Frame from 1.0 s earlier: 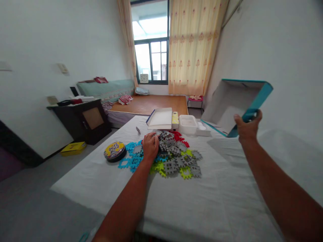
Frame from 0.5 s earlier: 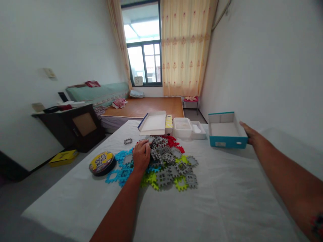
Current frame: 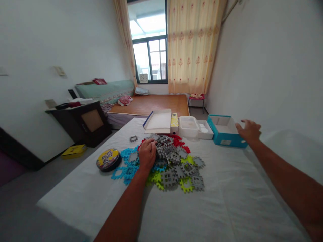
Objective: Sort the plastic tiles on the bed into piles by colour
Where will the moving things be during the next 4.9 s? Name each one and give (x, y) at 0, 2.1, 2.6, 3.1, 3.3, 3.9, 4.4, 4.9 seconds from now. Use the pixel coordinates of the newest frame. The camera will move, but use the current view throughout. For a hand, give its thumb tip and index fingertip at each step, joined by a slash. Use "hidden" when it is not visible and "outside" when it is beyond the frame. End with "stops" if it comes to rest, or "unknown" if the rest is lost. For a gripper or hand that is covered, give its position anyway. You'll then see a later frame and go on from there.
round black tin base: (110, 165) (110, 165) (111, 164) (111, 164) (110, 162) (169, 169) (153, 144) (159, 137)
round yellow printed tin lid: (108, 158) (108, 158) (109, 157) (110, 156) (110, 154) (172, 161) (208, 150) (207, 151)
left hand: (154, 143)/(157, 142) (148, 140)/(151, 137) (113, 148)/(118, 145) (116, 167)/(103, 153) (117, 162)/(103, 149) (179, 181)/(164, 149) (153, 151)/(153, 127) (157, 147)/(160, 124)
right hand: (232, 122)/(233, 122) (230, 142)/(230, 141) unknown

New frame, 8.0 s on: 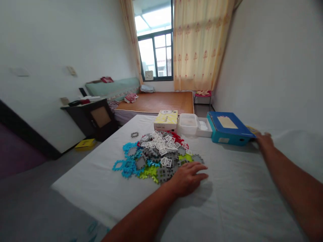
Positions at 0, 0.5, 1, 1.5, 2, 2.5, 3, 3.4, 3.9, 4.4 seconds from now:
pile of mixed plastic tiles: (157, 156) (163, 159) (162, 158) (160, 157) (162, 161) (166, 160) (165, 162) (166, 162) (175, 163) (188, 170)
left hand: (200, 182)/(210, 180) (155, 155)/(157, 147) (126, 148)/(126, 145) (149, 142)/(147, 135) (173, 156)/(176, 149) (146, 134)/(147, 133) (153, 132)/(154, 131) (157, 139)/(158, 136) (172, 147)/(171, 145) (180, 142)/(180, 143)
right hand: (256, 130)/(256, 125) (241, 144)/(246, 136) (226, 156)/(223, 147) (177, 172)/(174, 152) (184, 160)/(183, 151) (210, 155)/(205, 152) (208, 147)/(206, 146) (206, 146)/(202, 145) (208, 147)/(202, 148) (236, 157)/(227, 157)

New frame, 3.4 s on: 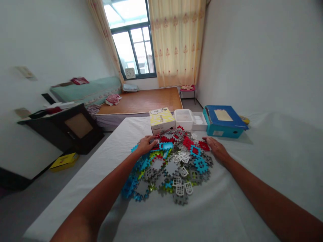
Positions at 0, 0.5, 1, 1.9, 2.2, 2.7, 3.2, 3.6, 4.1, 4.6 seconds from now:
pile of mixed plastic tiles: (171, 164) (181, 164) (195, 168) (201, 169) (203, 168) (204, 169) (207, 167) (215, 172) (218, 175) (215, 167)
left hand: (157, 141)/(157, 138) (175, 148)/(173, 145) (182, 141)/(182, 142) (199, 134)/(196, 135) (185, 133)/(184, 130) (145, 167)/(142, 160) unknown
right hand: (208, 140)/(203, 139) (211, 141)/(203, 143) (236, 146)/(227, 147) (234, 145)/(226, 149) (236, 146)/(228, 149) (236, 147)/(228, 151) (236, 146)/(228, 150) (236, 146)/(228, 149) (255, 199)/(240, 162) (233, 178)/(227, 157)

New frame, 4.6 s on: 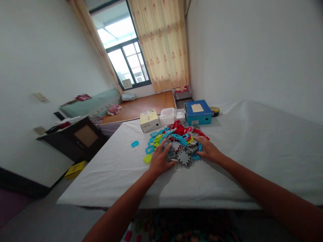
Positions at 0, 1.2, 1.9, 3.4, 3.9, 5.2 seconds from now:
left hand: (176, 162)/(172, 144) (158, 141)/(160, 135) (156, 142)/(158, 136) (156, 140)/(155, 136) (174, 134)/(173, 129) (145, 144)/(147, 141)
right hand: (196, 153)/(191, 138) (190, 122)/(185, 123) (168, 126)/(165, 122) (181, 126)/(180, 122) (191, 138)/(189, 126) (213, 113)/(218, 108)

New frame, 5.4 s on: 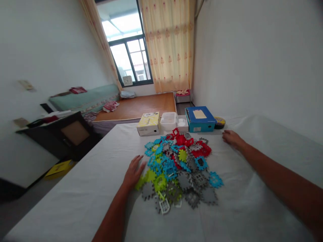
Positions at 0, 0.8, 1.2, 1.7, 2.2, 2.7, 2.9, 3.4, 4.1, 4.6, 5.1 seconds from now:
pile of mixed plastic tiles: (178, 168) (177, 163) (170, 160) (170, 159) (169, 156) (168, 161) (168, 160) (165, 162) (165, 164) stops
red triangular tile: hidden hidden hidden hidden hidden hidden hidden hidden (202, 146) (201, 147) (223, 142)
left hand: (145, 164)/(145, 157) (181, 197)/(184, 177) (168, 183)/(173, 175) (166, 181)/(172, 178) (163, 177)/(168, 174) (208, 207)/(209, 194) (204, 208)/(206, 192) (199, 194)/(199, 189) (194, 184)/(194, 183) stops
right hand: (220, 136)/(220, 131) (205, 190)/(202, 160) (181, 160)/(181, 150) (215, 170)/(213, 166) (195, 179)/(194, 163) (201, 140)/(202, 139) (192, 146)/(192, 140) (188, 147)/(183, 143) (203, 144)/(201, 143) (203, 151)/(203, 148) (224, 144)/(226, 139)

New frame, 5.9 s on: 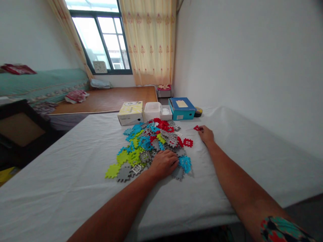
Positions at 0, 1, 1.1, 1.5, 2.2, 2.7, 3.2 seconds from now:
red triangular tile: (197, 128) (193, 127) (193, 127) hidden hidden (193, 134) (193, 131)
red square window tile: (188, 143) (188, 143) (188, 142) (194, 127) (192, 126) (194, 135) (194, 133)
right hand: (200, 131)/(199, 128) (189, 140)/(186, 135) (191, 146)/(186, 138) (194, 129)/(197, 124) (192, 131)/(191, 126) (196, 129)/(197, 132) (190, 135)/(192, 126)

